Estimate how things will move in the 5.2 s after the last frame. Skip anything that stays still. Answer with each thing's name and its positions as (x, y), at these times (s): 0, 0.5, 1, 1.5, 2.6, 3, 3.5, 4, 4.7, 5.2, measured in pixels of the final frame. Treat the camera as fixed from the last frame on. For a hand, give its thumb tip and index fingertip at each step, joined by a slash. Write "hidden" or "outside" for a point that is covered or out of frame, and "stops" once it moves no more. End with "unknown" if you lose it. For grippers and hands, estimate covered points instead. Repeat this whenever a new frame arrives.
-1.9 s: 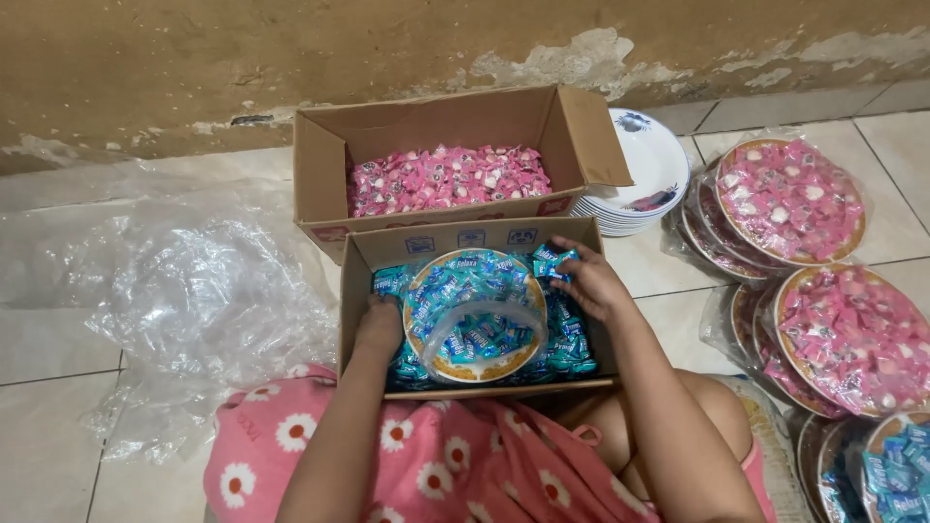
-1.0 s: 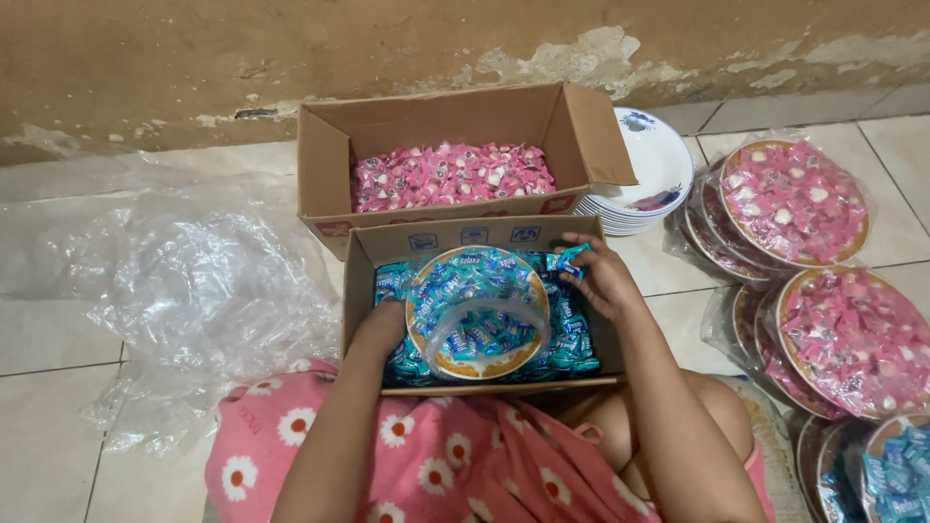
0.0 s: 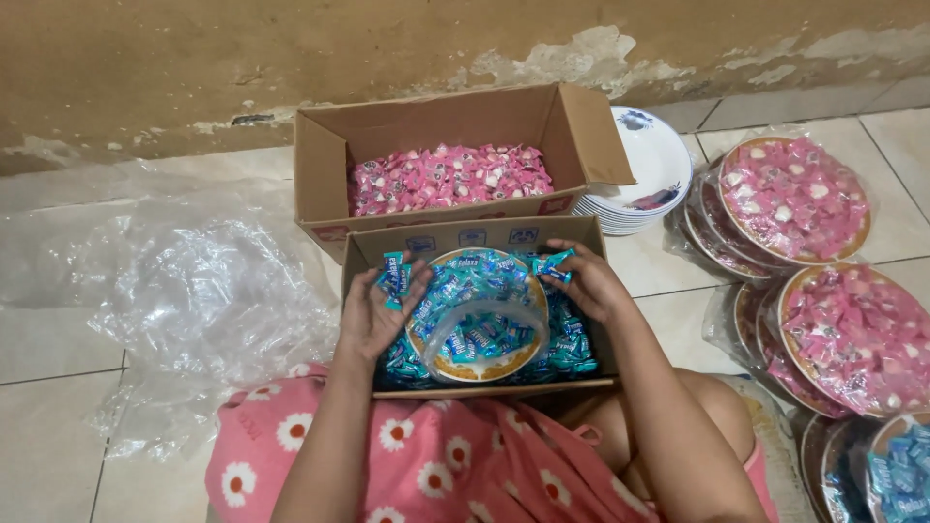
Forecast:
orange-rimmed plate of blue candies: (477, 314) (477, 314) (477, 314) (477, 314) (483, 331) (485, 323) (481, 331) (481, 331) (479, 337) (503, 320)
clear plastic bag around candy plate: (481, 325) (481, 325) (481, 325) (484, 320) (484, 335) (484, 340) (482, 347) (482, 355) (489, 378) (501, 364)
small bunch of blue wrapped candies: (552, 266) (500, 337) hidden hidden hidden hidden hidden hidden hidden hidden
small bunch of blue wrapped candies: (395, 278) (396, 284) (437, 311) hidden hidden hidden hidden hidden hidden hidden
left hand: (376, 269)/(408, 254) (369, 264)/(408, 257) (440, 315)/(457, 299) (469, 321)/(478, 313) (422, 357)/(419, 351) (411, 359)/(409, 357) (414, 374)/(420, 356) (411, 413)/(411, 399) (408, 339)/(406, 340) (439, 302)/(437, 303)
right hand: (559, 269)/(551, 242) (504, 356)/(483, 338) (540, 297)/(520, 271) (557, 302)/(546, 278) (552, 363)/(555, 342) (559, 364)/(563, 350) (559, 356)/(555, 348) (559, 396)/(558, 385) (611, 476)/(605, 468) (618, 451)/(609, 460)

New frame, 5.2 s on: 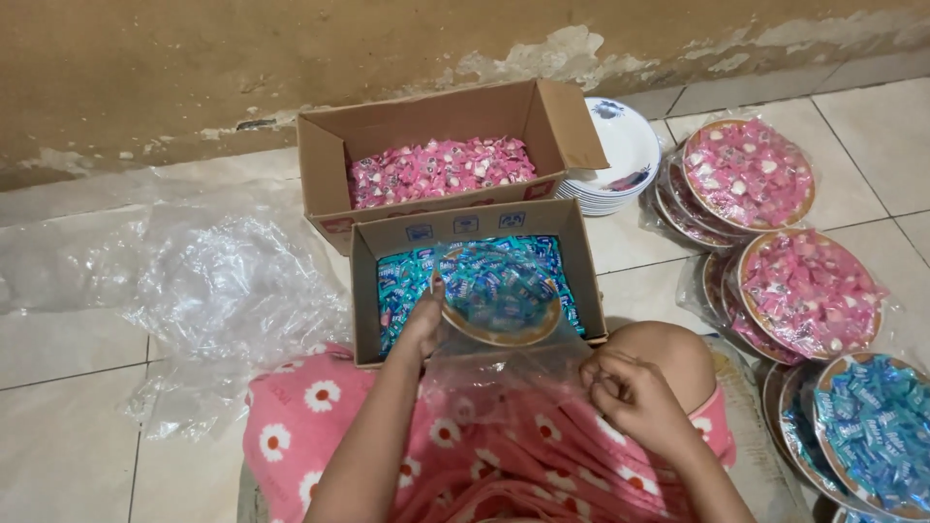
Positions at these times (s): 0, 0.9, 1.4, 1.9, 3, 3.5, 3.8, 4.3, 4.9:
orange-rimmed plate of blue candies: (497, 293) (463, 279) (478, 287) (500, 289) (881, 467) outside outside outside outside
clear plastic bag around candy plate: (498, 328) (464, 323) (476, 289) (500, 291) (908, 474) outside outside outside outside
left hand: (439, 279)/(437, 283) (394, 293)/(396, 288) (403, 279)/(409, 268) (404, 320)/(452, 299) (725, 375)/(745, 382) outside/(893, 480) (858, 518)/(845, 487) (837, 478)/(831, 463) (713, 305)/(726, 294)
right hand: (600, 386)/(592, 393) (551, 324)/(514, 339) (560, 239)/(525, 244) (593, 274)/(555, 248) (888, 515)/(862, 477) outside outside outside (720, 420)/(725, 396)

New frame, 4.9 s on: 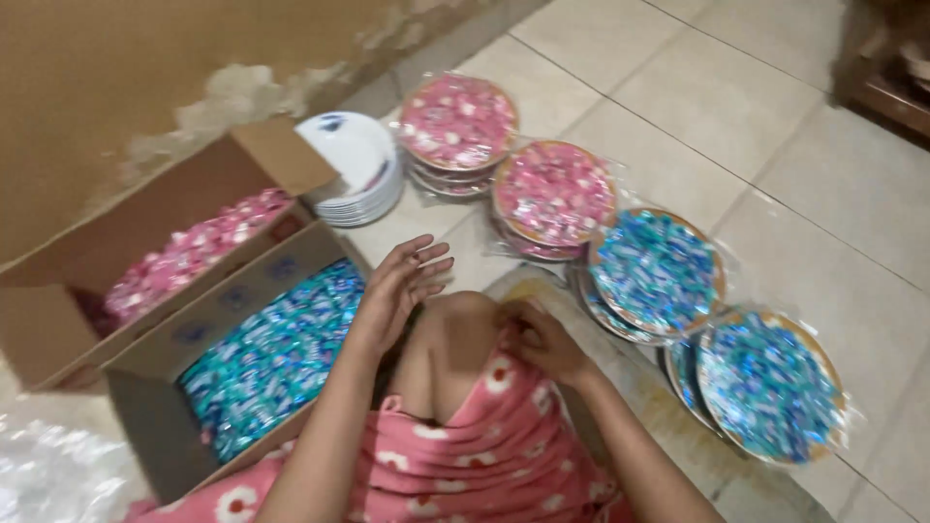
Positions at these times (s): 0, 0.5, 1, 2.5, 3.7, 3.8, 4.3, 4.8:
white plate with blue flowers: (346, 155) (346, 155) (346, 155) (288, 98) (275, 386) stops
left hand: (418, 261)/(431, 238) (159, 360)/(172, 343) (104, 408)/(127, 385) (125, 409)/(143, 380) (192, 452)/(186, 423) (193, 451)/(186, 424) outside outside
right hand: (504, 342)/(499, 316) (423, 233)/(428, 236) (316, 165)/(331, 183) (340, 116)/(351, 111) (310, 340)/(300, 319) (316, 339)/(305, 317) (303, 324)/(297, 309) (301, 332)/(295, 320)

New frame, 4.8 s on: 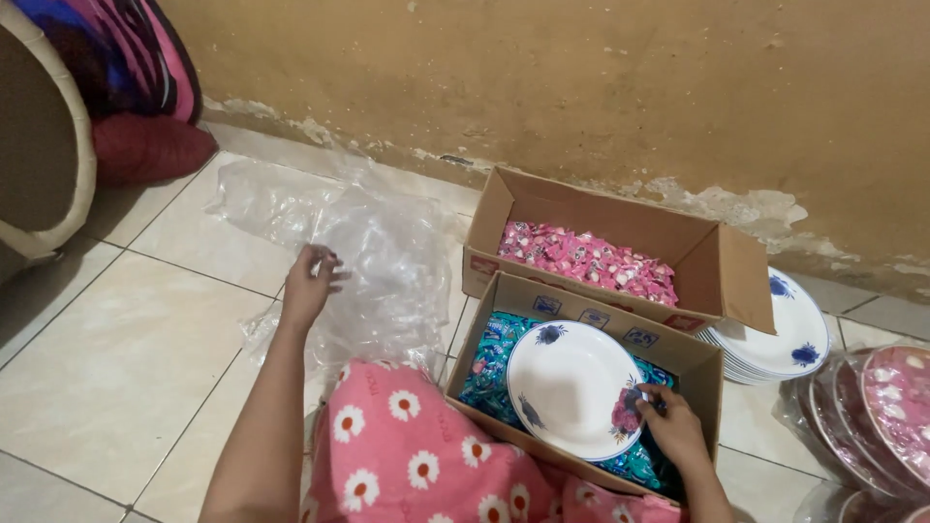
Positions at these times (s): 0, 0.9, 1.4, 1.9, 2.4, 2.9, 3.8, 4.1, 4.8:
clear plastic bag: (375, 261) (589, 281) (637, 305) (602, 290) (610, 298) (602, 305) (601, 300) (598, 299) (576, 284)
left hand: (330, 257)/(332, 259) (555, 272)/(503, 232) (591, 370)/(587, 341) (523, 344)/(531, 342) (537, 359)/(521, 364) (516, 355)/(512, 347) (537, 355)/(525, 350) (510, 348)/(531, 318) (517, 347)/(526, 324)
right hand: (642, 401)/(640, 387) (642, 385)/(641, 366) (617, 395)/(631, 394) (652, 382)/(658, 386) (638, 386)/(656, 410) (652, 395)/(661, 417) (606, 402)/(620, 417) (607, 413)/(602, 403) (626, 381)/(613, 375)

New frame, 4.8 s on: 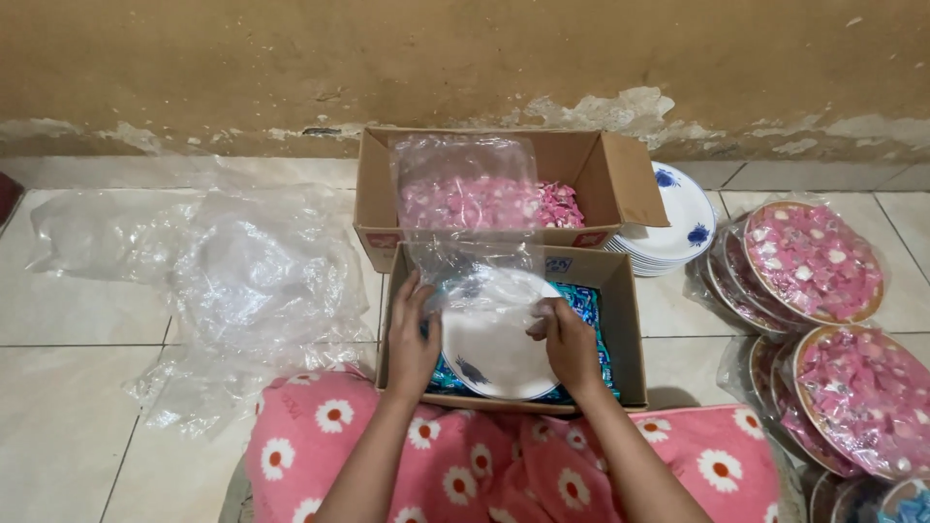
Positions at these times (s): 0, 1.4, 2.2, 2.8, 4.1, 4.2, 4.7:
clear plastic bag: (474, 232) (470, 234) (470, 229) (283, 243) (270, 279) stops
clear plastic bag: hidden hidden hidden (291, 170) (330, 89) (373, 107) (503, 269)
left hand: (434, 313)/(435, 289) (430, 325)/(441, 288) (408, 316)/(418, 308) (279, 342)/(240, 292) (230, 327)/(208, 319) (248, 318)/(224, 296) (333, 230)/(308, 204)
right hand: (548, 311)/(536, 309) (561, 313)/(543, 281) (566, 320)/(538, 284) (409, 275)/(378, 236) (445, 127)/(443, 118) (499, 135)/(495, 124) (583, 207)/(577, 196)

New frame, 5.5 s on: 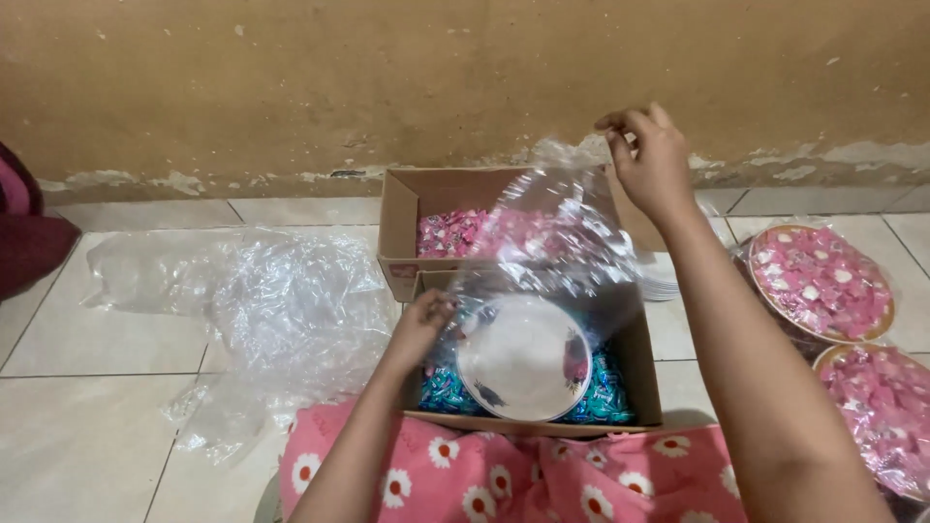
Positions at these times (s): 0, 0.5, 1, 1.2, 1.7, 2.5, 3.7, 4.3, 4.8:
white plate with blue flowers: (525, 357) (525, 357) (525, 357) (525, 357) (525, 357) (525, 357) (558, 437) (537, 414) (552, 367)
clear plastic bag: (541, 254) (487, 251) (493, 276) (506, 278) (499, 290) (491, 273) (489, 276) (489, 290) (522, 272)
left hand: (456, 313)/(460, 306) (432, 292)/(430, 294) (449, 328)/(456, 317) (465, 343)/(454, 307) (488, 379)/(504, 379) (453, 346)/(467, 319) (439, 369)/(460, 314) (440, 382)/(420, 352) (459, 395)/(459, 394)
right hand: (607, 136)/(599, 122) (525, 371)/(551, 293) (561, 318)/(552, 299) (586, 321)/(596, 310) (590, 301)/(594, 293) (578, 311)/(584, 311) (623, 411)/(622, 318) (593, 373)/(576, 324) (615, 356)/(623, 309)

